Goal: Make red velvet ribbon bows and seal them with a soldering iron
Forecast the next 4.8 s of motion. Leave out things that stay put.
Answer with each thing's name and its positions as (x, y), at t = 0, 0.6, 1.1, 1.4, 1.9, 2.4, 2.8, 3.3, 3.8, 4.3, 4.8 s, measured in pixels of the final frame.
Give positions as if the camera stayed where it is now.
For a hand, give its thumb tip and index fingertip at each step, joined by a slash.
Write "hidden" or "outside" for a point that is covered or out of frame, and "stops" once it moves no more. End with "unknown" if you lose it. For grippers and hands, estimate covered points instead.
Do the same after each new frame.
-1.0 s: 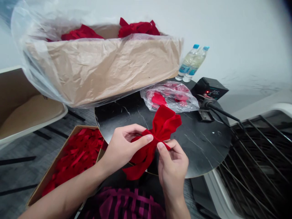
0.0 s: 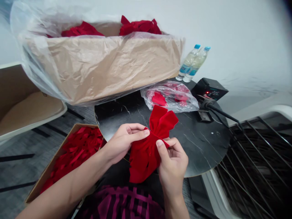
red velvet ribbon bow: (153, 136) (153, 137) (154, 137) (156, 138) (159, 140) (157, 140) (149, 160) (145, 156) (138, 139) (141, 147) (137, 149)
left hand: (152, 136)/(149, 132) (152, 138)/(149, 133) (152, 135)/(151, 130) (155, 138)/(152, 137) (157, 147)/(156, 143) (157, 146)/(155, 140) (149, 158)/(149, 156) (147, 158)/(144, 152) (140, 138)/(133, 138) (140, 146)/(137, 144) (137, 148)/(131, 146)
right hand: (158, 140)/(161, 150) (158, 141)/(162, 149) (160, 141)/(165, 148) (161, 141)/(166, 148) (162, 142)/(167, 149) (163, 151)/(166, 157) (162, 184)/(164, 183) (163, 172)/(154, 170) (154, 185)/(143, 188) (149, 199)/(141, 198) (148, 156)/(141, 151)

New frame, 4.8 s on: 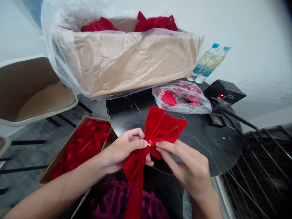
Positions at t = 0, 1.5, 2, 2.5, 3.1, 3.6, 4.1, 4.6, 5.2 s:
red velvet ribbon bow: (150, 145) (156, 151) (158, 151) (161, 149) (161, 140) (161, 138) (163, 143) (165, 145) (164, 145)
left hand: (150, 143)/(143, 141) (160, 153)/(149, 148) (162, 158)/(152, 146) (165, 151)/(154, 136) (162, 140)/(152, 132) (160, 138)/(153, 132) (162, 141)/(154, 134) (169, 149)/(156, 133) (165, 151)/(164, 137)
right hand: (160, 152)/(155, 147) (175, 166)/(160, 157) (174, 165)/(161, 157) (179, 165)/(167, 162) (188, 166)/(172, 155) (174, 155)/(169, 144) (183, 166)/(167, 154) (180, 160)/(167, 154) (173, 150)/(167, 147)

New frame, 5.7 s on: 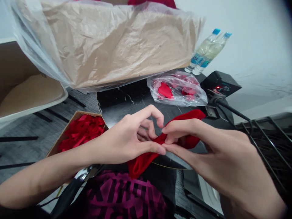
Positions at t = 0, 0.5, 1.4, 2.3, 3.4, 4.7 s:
red velvet ribbon bow: (163, 140) (157, 127) (160, 129) (161, 133) (154, 125) (156, 129)
left hand: (169, 151)/(162, 130) (159, 130)/(150, 117) (164, 133)/(161, 130) (159, 144)/(156, 133) (156, 130)/(152, 125) (159, 137)/(151, 131)

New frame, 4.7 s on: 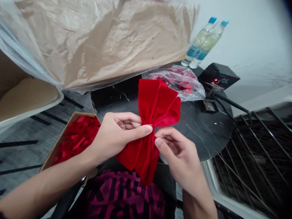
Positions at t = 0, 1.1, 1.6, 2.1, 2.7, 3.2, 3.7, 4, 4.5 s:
red velvet ribbon bow: (150, 127) (144, 126) (147, 134) (148, 136) (143, 117) (146, 123) (134, 112) (144, 131) (150, 131)
left hand: (152, 135)/(144, 130) (143, 138)/(138, 131) (145, 146)/(141, 135) (147, 148)/(144, 136) (142, 121)/(139, 89) (143, 129)/(143, 99) (134, 115)/(125, 96) (143, 133)/(142, 132) (147, 140)/(149, 132)
right hand: (155, 139)/(155, 141) (170, 157)/(168, 148) (159, 141)/(154, 136) (167, 129)/(187, 108) (228, 120)/(228, 112) (161, 135)/(158, 129) (247, 142)/(259, 133) (145, 136)/(140, 135) (151, 133)/(147, 135)

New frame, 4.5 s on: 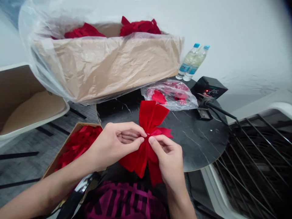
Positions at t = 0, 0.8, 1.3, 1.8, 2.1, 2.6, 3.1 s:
red velvet ribbon bow: (148, 136) (158, 126) (162, 121) (164, 122) (165, 125) (164, 125) (160, 123)
left hand: (145, 143)/(147, 137) (157, 129)/(155, 126) (159, 122)/(162, 120) (161, 130)/(164, 122) (163, 128)/(163, 122) (161, 128)/(164, 124) (158, 127)/(157, 122)
right hand: (149, 138)/(146, 140) (159, 127)/(158, 130) (164, 130)/(163, 124) (170, 133)/(167, 130) (166, 132)/(165, 136) (165, 128)/(165, 129) (186, 124)/(187, 130)

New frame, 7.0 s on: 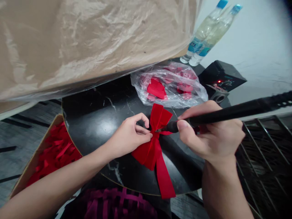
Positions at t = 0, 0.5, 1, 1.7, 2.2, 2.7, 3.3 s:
black soldering iron: (214, 117) (220, 128) (212, 126) (206, 126) (263, 128) outside (250, 108)
right hand: (178, 119)/(182, 121) (190, 124)/(198, 124) (177, 126)/(183, 125) (175, 127)/(179, 127) unknown

